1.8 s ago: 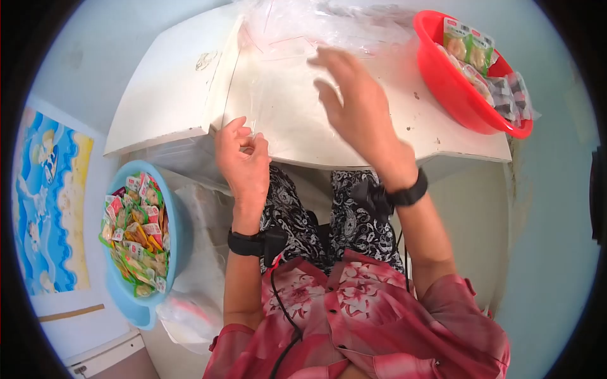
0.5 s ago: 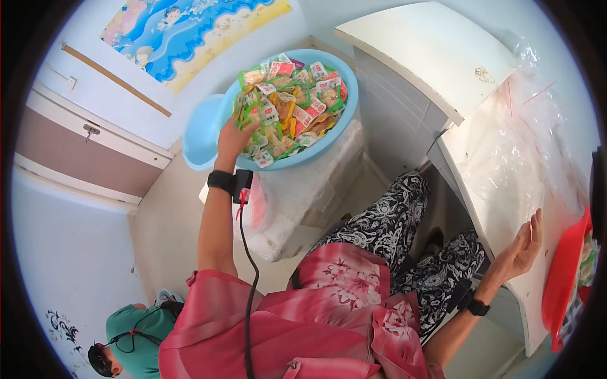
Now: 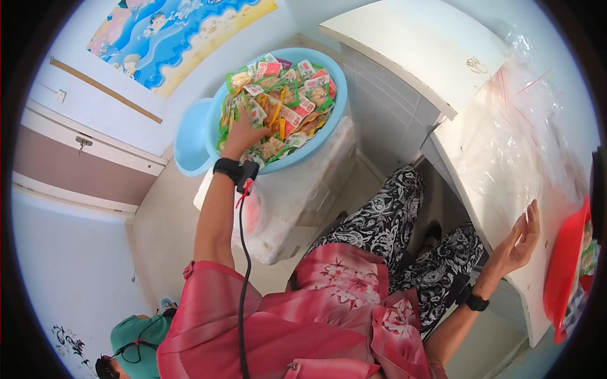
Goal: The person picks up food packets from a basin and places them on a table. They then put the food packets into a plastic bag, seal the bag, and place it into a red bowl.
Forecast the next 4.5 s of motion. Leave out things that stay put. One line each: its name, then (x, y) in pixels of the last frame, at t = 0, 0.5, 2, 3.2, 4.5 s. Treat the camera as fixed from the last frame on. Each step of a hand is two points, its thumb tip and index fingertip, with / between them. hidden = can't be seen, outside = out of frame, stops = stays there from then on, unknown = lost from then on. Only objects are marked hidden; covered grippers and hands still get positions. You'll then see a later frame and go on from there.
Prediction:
green-edged food packet: hidden hidden (412, 51) (437, 57) (437, 57)
green-edged food packet: hidden hidden (413, 33) (449, 48) (449, 48)
green-edged food packet: hidden hidden (391, 6) (402, 30) (402, 30)
left hand: (267, 130)/(239, 103) (253, 128)/(233, 106) (408, 27)/(407, 6) (236, 126)/(229, 122) (230, 112)/(218, 102)
right hand: (525, 218)/(532, 206) (523, 219)/(529, 205) (521, 222)/(528, 210) (517, 217)/(522, 203) (514, 213)/(517, 199)

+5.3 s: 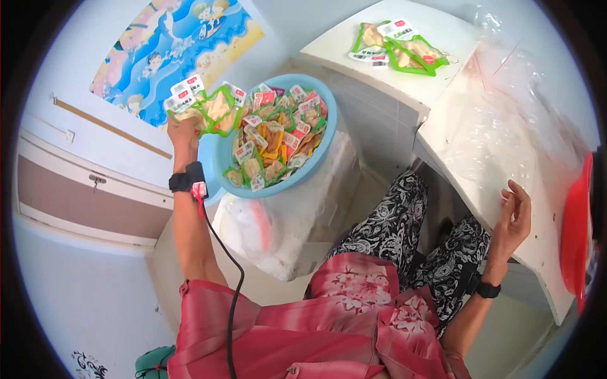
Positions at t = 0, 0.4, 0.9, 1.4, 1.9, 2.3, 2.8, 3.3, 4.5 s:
clear zip plastic bag: (488, 147) (488, 147) (488, 147) (488, 147) (488, 147) (488, 147) (491, 150) (497, 161) (519, 196)
green-edged food packet: (229, 109) (324, 17) (386, 11) (393, 17) (491, 200) (517, 253) (545, 269) (550, 268) (518, 204)
green-edged food packet: (216, 106) (300, 5) (422, 32) (428, 48) stops
green-edged food packet: (188, 110) (259, 7) (301, 14) (339, 25) (370, 38) stops
green-edged food packet: (195, 97) outside hidden hidden hidden hidden hidden hidden (438, 41)
left hand: (196, 116)/(183, 101) (280, 23)/(272, 3) (404, 20)/(402, 15) (385, 16)/(382, 16) (485, 174)/(484, 169) (514, 216)/(516, 207) (533, 203)/(528, 180) (521, 203)/(518, 202) (526, 252)/(529, 250)
right hand: (512, 197)/(512, 182) (514, 200)/(516, 189) (513, 203)/(516, 190) (513, 205)/(517, 190) (532, 235)/(536, 213) (524, 258)/(521, 252) (539, 280)/(541, 273) (545, 280)/(545, 273) (521, 227)/(522, 218)

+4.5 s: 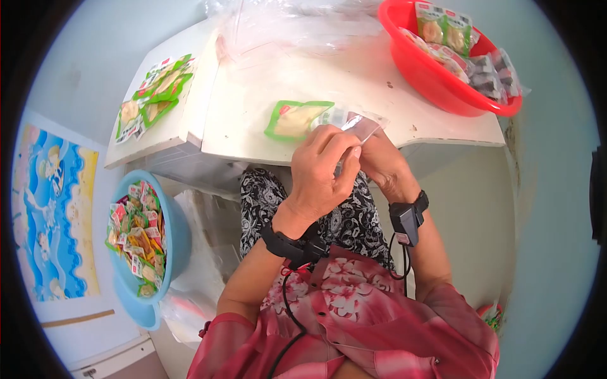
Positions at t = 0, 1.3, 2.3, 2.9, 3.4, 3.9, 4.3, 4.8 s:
clear zip plastic bag: (318, 109) (284, 114) (290, 122) (286, 121) (286, 121) (300, 114) (301, 115) (299, 111)
green-edged food packet: (305, 120) (273, 125) stops
green-edged food packet: (165, 85) (165, 85) (169, 90) (205, 102) (337, 171) (415, 128) (384, 134) (321, 96)
left hand: (354, 146)/(355, 142) (308, 143)/(302, 114) (162, 96)/(157, 89) (141, 122)/(142, 113) (285, 155)/(283, 143) (358, 151)/(337, 129) (339, 139)/(336, 136) (345, 151)/(349, 143)
right hand: (337, 132)/(332, 124) (314, 109)/(306, 85) (385, 137)/(375, 133) (347, 140)/(361, 98) (360, 170)/(357, 163) (432, 138)/(429, 136) (405, 137)/(401, 134) (341, 105)/(339, 107)

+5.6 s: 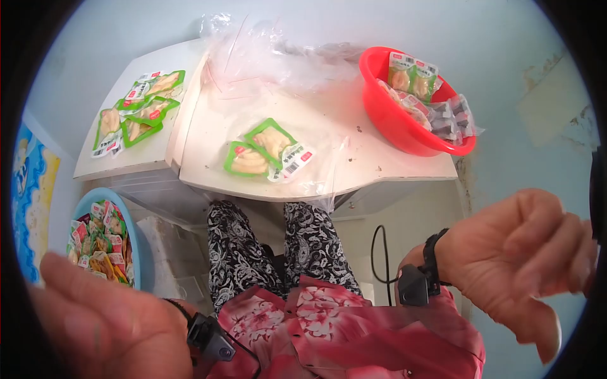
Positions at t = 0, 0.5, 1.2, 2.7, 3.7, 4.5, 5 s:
clear zip plastic bag: (285, 159) (285, 159) (285, 159) (285, 159) (278, 150) (285, 157) (279, 146)
green-edged food packet: (252, 162) (252, 162) (252, 162) (252, 162) (252, 162) (258, 170) (265, 166)
green-edged food packet: (279, 147) (279, 147) (279, 147) (279, 147) (279, 147) (275, 144) (268, 134)

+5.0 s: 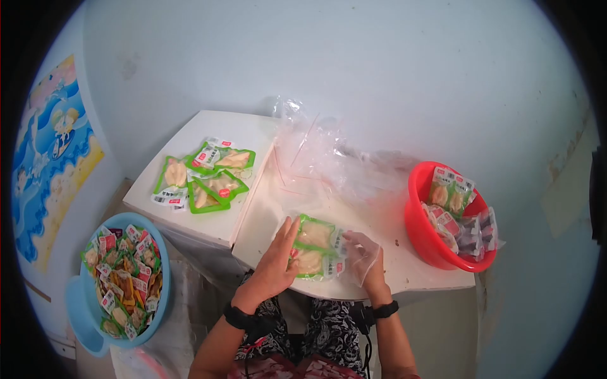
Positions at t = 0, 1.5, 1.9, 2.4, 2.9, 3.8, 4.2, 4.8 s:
green-edged food packet: (203, 198) (204, 197) (192, 196) (228, 229) (332, 291) (380, 256) (355, 261) (343, 252)
left hand: (296, 261)/(297, 218) (197, 209)/(179, 190) (179, 198)/(166, 181) (177, 240)/(163, 226) (305, 275)/(299, 259) (369, 260)/(365, 253) (378, 274)/(379, 273) (370, 283)/(372, 280)
right hand: (345, 246)/(346, 234) (383, 254)/(383, 247) (385, 254)/(384, 247) (386, 263)/(386, 255) (355, 286)/(347, 281) (398, 261)/(393, 257) (377, 263)/(374, 260) (364, 260)/(355, 263)

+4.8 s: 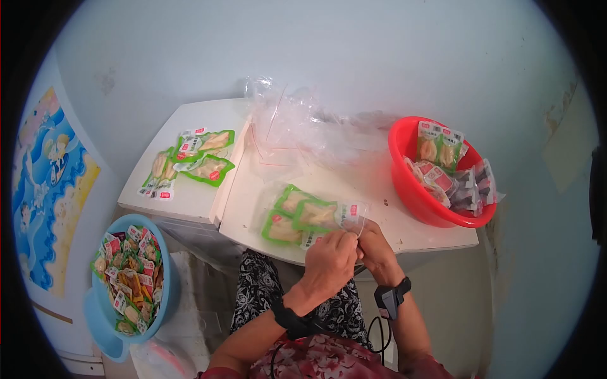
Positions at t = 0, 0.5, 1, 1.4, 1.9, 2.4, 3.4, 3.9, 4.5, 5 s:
green-edged food packet: (327, 216) (316, 210) (311, 208) (303, 205) stops
green-edged food packet: (158, 171) (158, 171) (158, 171) (158, 171) (158, 171) (159, 172) (285, 273) (350, 274) (391, 261) (383, 241)
left hand: (353, 244)/(354, 241) (341, 243)/(342, 240) (342, 244)/(344, 241) (345, 246)/(348, 241) (234, 206)/(227, 190) (148, 197)/(144, 182) (255, 255)/(265, 258) (331, 298)/(333, 265) (345, 266)/(342, 248) (360, 255)/(352, 240)
right hand: (348, 221)/(340, 226) (349, 234)/(341, 230) (347, 224)/(344, 226) (334, 216)/(339, 215) (364, 220)/(364, 223) (367, 217)/(365, 221) (320, 265)/(327, 230) (369, 267)/(378, 269) (412, 259)/(407, 256) (399, 247)/(395, 246)

